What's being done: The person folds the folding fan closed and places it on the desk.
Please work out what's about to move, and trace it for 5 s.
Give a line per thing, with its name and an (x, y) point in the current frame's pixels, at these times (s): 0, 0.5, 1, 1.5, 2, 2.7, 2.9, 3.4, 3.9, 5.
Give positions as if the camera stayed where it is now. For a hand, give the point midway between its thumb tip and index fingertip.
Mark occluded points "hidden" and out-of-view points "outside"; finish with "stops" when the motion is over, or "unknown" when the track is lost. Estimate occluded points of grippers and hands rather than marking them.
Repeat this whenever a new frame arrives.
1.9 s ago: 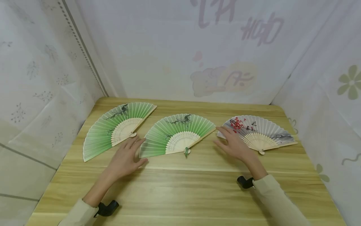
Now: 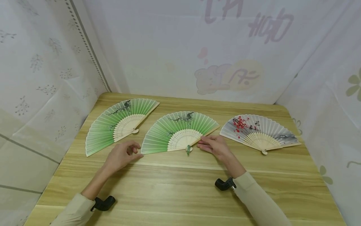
green folding fan with tassel: (181, 131) (181, 131) (181, 131) (182, 131) (182, 130) (182, 130) (182, 130) (182, 130) (182, 131) (187, 117)
left hand: (136, 153) (136, 152) (136, 153) (136, 154) (137, 150) (137, 149) (137, 149) (137, 149) (137, 149) (138, 134)
right hand: (196, 139) (195, 140) (194, 140) (194, 140) (194, 140) (194, 140) (194, 140) (194, 140) (194, 140) (200, 131)

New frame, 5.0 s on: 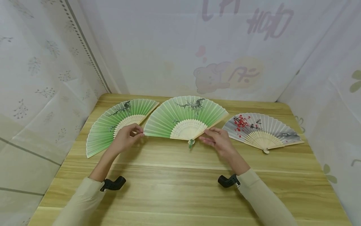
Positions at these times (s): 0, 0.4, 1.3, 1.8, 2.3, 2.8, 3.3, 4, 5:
green folding fan with tassel: (187, 117) (192, 113) (199, 108) (197, 109) (197, 110) (199, 109) (199, 110) (198, 111) (196, 111)
left hand: (138, 135) (143, 125) (150, 115) (149, 114) (152, 110) (156, 106) (159, 106) (161, 103) (161, 102)
right hand: (200, 131) (206, 129) (211, 126) (208, 126) (208, 126) (209, 124) (208, 125) (206, 125) (202, 124)

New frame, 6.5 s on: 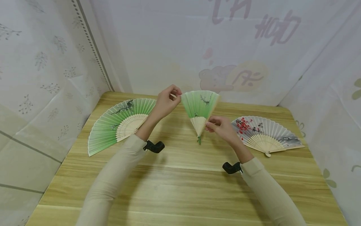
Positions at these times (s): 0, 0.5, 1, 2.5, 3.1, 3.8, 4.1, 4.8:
left hand: (176, 95) (182, 93) (187, 92) (187, 93) (187, 93) (189, 96) (189, 95) (192, 98)
right hand: (202, 124) (200, 124) (199, 124) (198, 123) (197, 123) (197, 125) (197, 126) (195, 128)

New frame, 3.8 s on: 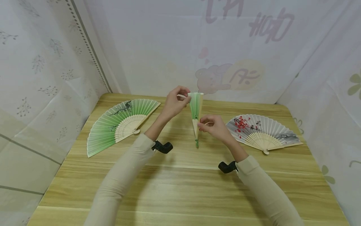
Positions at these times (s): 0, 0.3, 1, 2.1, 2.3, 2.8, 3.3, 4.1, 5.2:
green folding fan with tassel: (196, 115) (196, 116) (196, 117) (192, 117) (193, 118) (195, 117) (196, 118) (198, 120) (195, 127)
left hand: (186, 95) (185, 95) (188, 98) (186, 97) (187, 98) (189, 97) (190, 96) (190, 123) (187, 131)

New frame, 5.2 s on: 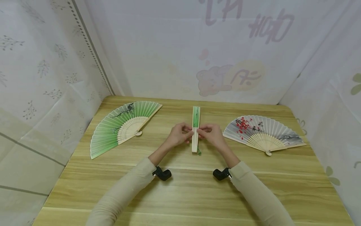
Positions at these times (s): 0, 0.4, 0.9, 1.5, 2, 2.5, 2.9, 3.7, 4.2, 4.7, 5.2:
left hand: (188, 132) (188, 135) (187, 135) (188, 135) (188, 135) (186, 134) (180, 133) (150, 128) (134, 131) (119, 135) (109, 139)
right hand: (193, 131) (192, 134) (192, 135) (193, 136) (193, 136) (197, 135) (198, 133) (186, 125) (176, 121) (167, 119) (162, 120)

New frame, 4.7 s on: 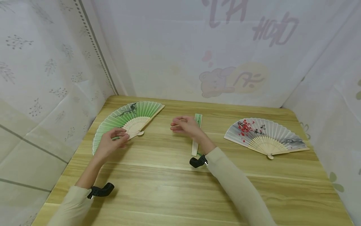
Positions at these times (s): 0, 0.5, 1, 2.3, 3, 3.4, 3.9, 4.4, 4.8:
left hand: (122, 134) (112, 138) (101, 145) (86, 156) stops
right hand: (169, 120) (163, 121) (157, 122) (148, 123) (147, 122) (145, 122) (141, 123) stops

